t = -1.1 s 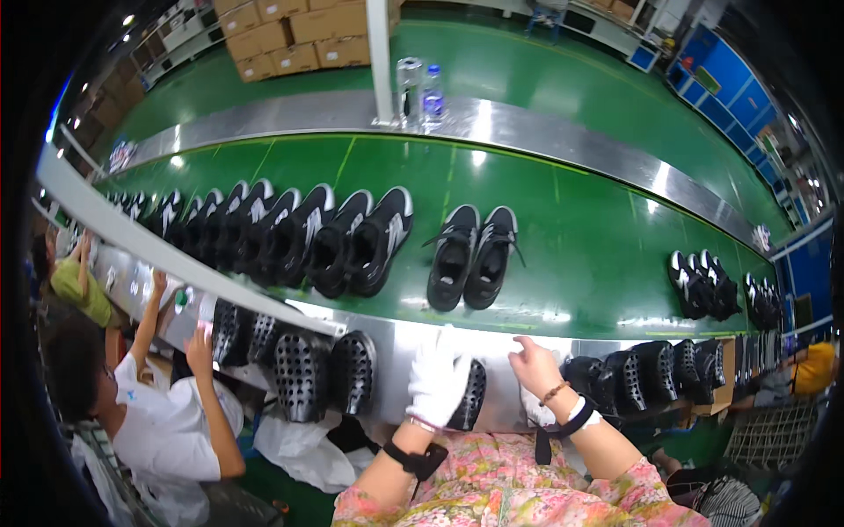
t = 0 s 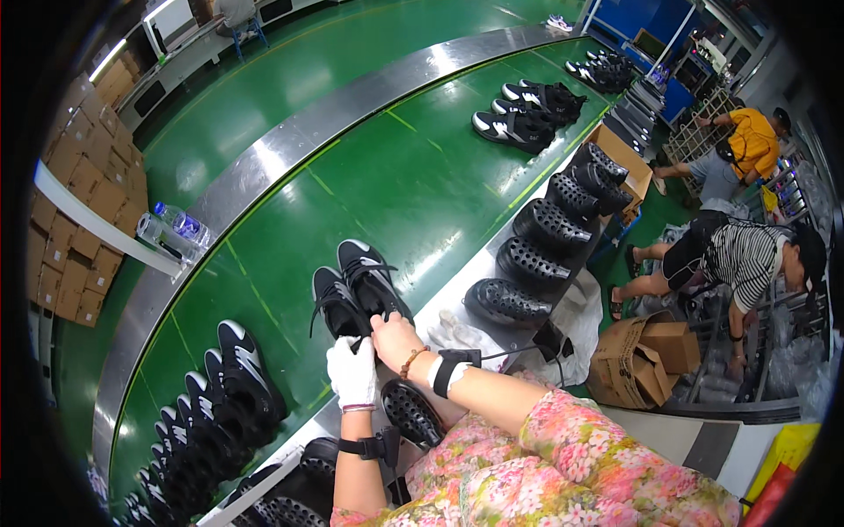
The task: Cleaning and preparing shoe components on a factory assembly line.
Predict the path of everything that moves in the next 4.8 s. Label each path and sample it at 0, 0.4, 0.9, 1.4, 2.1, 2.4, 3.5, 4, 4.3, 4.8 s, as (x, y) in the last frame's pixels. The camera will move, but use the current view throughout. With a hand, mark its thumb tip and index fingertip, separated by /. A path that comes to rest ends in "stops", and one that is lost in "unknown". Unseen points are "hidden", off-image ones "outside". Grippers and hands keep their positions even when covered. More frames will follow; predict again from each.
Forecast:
black and white sneaker (left foot): (339, 308) (365, 321) (349, 309) (347, 300) (327, 304) stops
black and white sneaker (right foot): (372, 285) (395, 288) (389, 285) (389, 285) (389, 285) (389, 285) (371, 272) (364, 271) stops
stack of black perforated shoe inserts: (506, 302) (506, 302) (498, 303) (492, 319) (471, 351) (441, 354) (441, 345) stops
left hand: (368, 340)/(353, 341) (399, 354)/(383, 355) (374, 332)/(362, 335) (392, 333)/(360, 329) (471, 387)/(455, 387) (452, 382)/(440, 388) (388, 272)/(379, 270) (377, 281)/(371, 269) (386, 281)/(380, 271) (379, 290)/(369, 277)
right hand: (376, 332)/(380, 324) (418, 343)/(421, 333) (496, 326)/(498, 294) (512, 347)/(515, 313) (492, 374)/(487, 328) (466, 375)/(462, 333) (413, 296)/(426, 280) (397, 301)/(401, 273) (400, 292)/(404, 279) (400, 297)/(398, 291)

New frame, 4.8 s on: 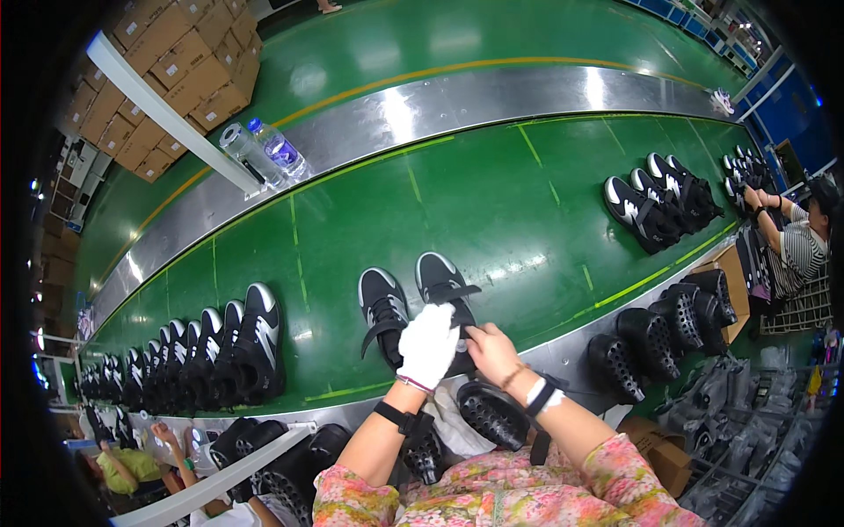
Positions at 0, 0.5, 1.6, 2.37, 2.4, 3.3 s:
black and white sneaker (left foot): (385, 314) (385, 314) (412, 306) (409, 311) (409, 311) (394, 293)
black and white sneaker (right foot): (446, 303) (440, 310) (468, 285) stops
left hand: (456, 328)/(452, 310) (434, 341)/(436, 323) (416, 332)/(396, 326) (419, 417)/(403, 414) (419, 418)/(404, 414) (417, 321)/(410, 295)
right hand: (472, 340)/(472, 331) (465, 309)/(467, 304) (505, 309)/(507, 297) (447, 463)/(460, 422) (447, 464)/(458, 424) (471, 365)/(489, 352)

